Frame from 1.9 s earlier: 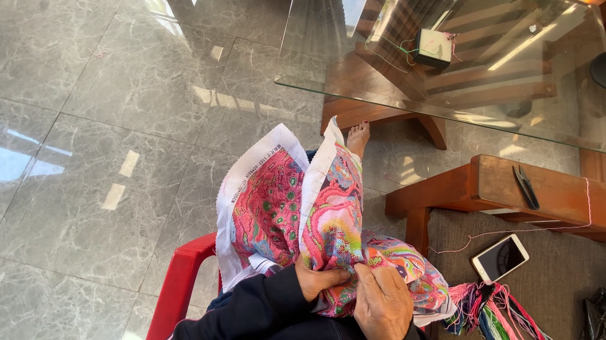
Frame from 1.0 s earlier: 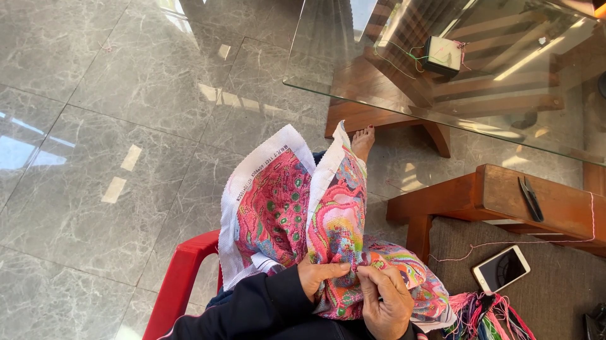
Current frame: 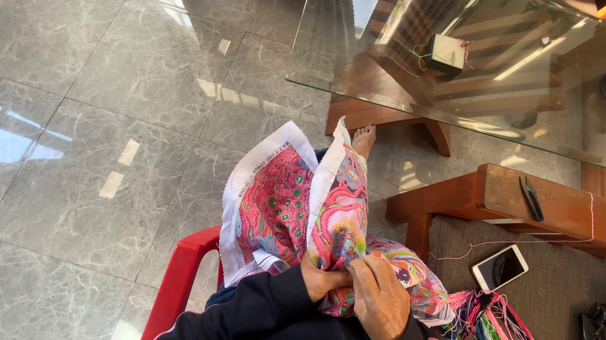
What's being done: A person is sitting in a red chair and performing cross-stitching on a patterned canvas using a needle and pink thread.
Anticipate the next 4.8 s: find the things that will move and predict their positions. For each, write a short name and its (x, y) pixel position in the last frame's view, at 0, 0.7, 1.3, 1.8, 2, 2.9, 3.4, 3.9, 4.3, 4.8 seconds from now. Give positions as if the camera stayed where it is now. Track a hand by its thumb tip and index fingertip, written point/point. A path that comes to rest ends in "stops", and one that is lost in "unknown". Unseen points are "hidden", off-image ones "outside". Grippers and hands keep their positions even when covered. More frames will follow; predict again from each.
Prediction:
needle with pink thread: (352, 263) (373, 236) (358, 266) stops
left hand: (360, 273)/(363, 250) (357, 277)/(360, 250) (350, 266)/(349, 253) (349, 264)/(348, 248) (350, 264)/(349, 248) (352, 263)/(352, 245) (353, 261)/(355, 244) (354, 262)/(355, 242) (354, 261)/(355, 239) (351, 262)/(350, 249)
right hand: (352, 270)/(353, 259) (386, 222)/(380, 226) (365, 276)/(361, 265) (363, 274)/(362, 262) (365, 270)/(361, 262) (361, 271)/(359, 267) (360, 270)/(359, 267) (358, 271)/(359, 268) (361, 272)/(360, 264) (361, 270)/(359, 263)

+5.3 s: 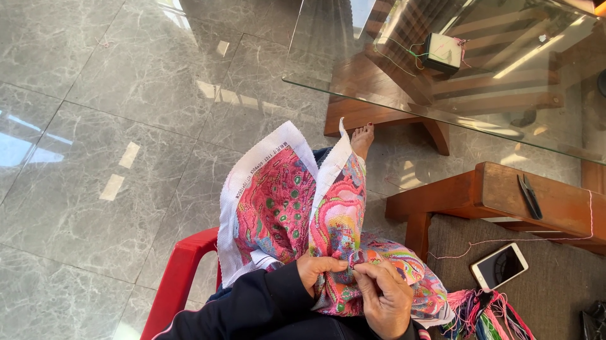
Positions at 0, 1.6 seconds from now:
needle with pink thread: (352, 268) (367, 296)
left hand: (348, 263)/(354, 258) (348, 260)/(350, 244)
right hand: (356, 270)/(356, 268) (367, 328)/(371, 335)

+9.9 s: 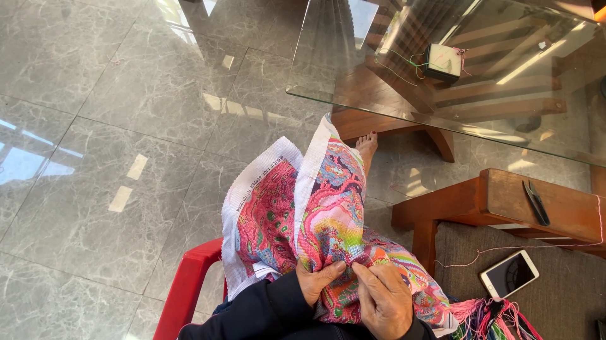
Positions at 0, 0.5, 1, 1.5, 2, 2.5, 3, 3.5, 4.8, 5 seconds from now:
needle with pink thread: (351, 263) (351, 263) (351, 266) (355, 267) (352, 265) (349, 303) (356, 271) stops
left hand: (344, 262)/(347, 246) (346, 261)/(349, 251) (344, 261)/(347, 242) (352, 271)/(356, 258) (354, 273)/(357, 255) (337, 277)/(344, 265) (346, 270)/(351, 255) (348, 269)/(351, 254) (352, 255)/(357, 254) (352, 256)/(359, 260)
right hand: (363, 274)/(356, 263) (361, 273)/(356, 263) (357, 272)/(353, 264) (359, 270)/(362, 262) (354, 272)/(352, 266) (353, 335)/(350, 324) (363, 279)/(362, 267) (360, 276)/(360, 265) stops

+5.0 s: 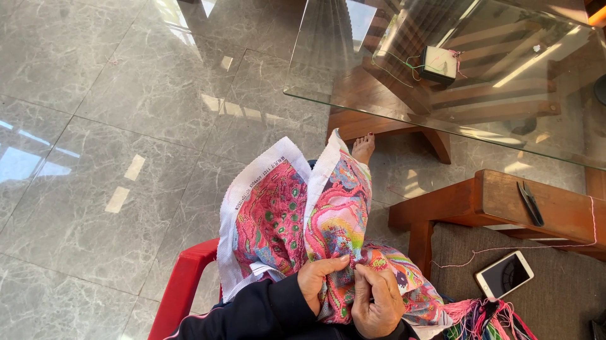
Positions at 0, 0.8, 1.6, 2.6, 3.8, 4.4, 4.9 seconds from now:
needle with pink thread: (354, 266) (352, 269) (357, 273) (381, 250) (356, 267) (355, 269) (356, 262)
left hand: (350, 256)/(357, 260) (349, 260)/(352, 262) (354, 280)/(359, 255) (351, 282)/(354, 255) (345, 269)/(347, 259) (353, 268)/(356, 251) (361, 277)/(361, 254)
right hand: (358, 272)/(360, 266) (354, 273)/(357, 268) (359, 283)/(363, 270) (400, 235)/(396, 237) (362, 274)/(360, 266) (358, 272)/(363, 266) (355, 277)/(354, 269)

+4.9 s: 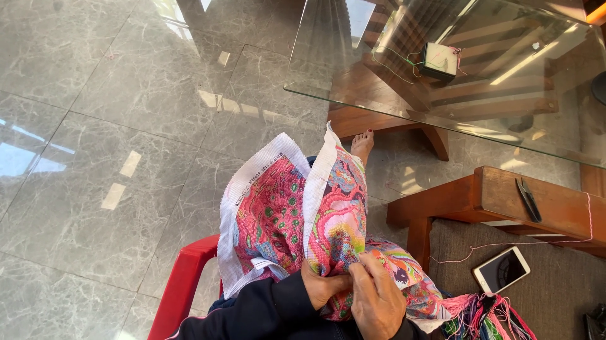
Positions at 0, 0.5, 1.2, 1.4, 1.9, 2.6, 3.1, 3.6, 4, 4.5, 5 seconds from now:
needle with pink thread: (355, 258) (360, 293) (365, 299) (360, 272) (356, 265) (359, 266) (355, 266) (356, 266) (360, 260) (357, 262) (334, 295)
left hand: (361, 273)/(360, 250) (342, 266)/(344, 254) (347, 269)/(346, 260) (343, 275)/(345, 264) (347, 269)/(348, 254) (347, 265)/(343, 254) (347, 264)/(346, 243) (348, 264)/(350, 244) (354, 272)/(358, 250) (358, 277)/(356, 250) (351, 273)/(345, 280)
right hand: (354, 273)/(354, 265) (366, 316)/(360, 312) (359, 310)/(355, 321) (366, 281)/(362, 280) (366, 274)/(361, 263) (365, 270)/(361, 265) (362, 268)/(357, 265) (362, 268)/(358, 266) (362, 272)/(363, 259) (362, 272)/(350, 263) (322, 324)/(328, 327)

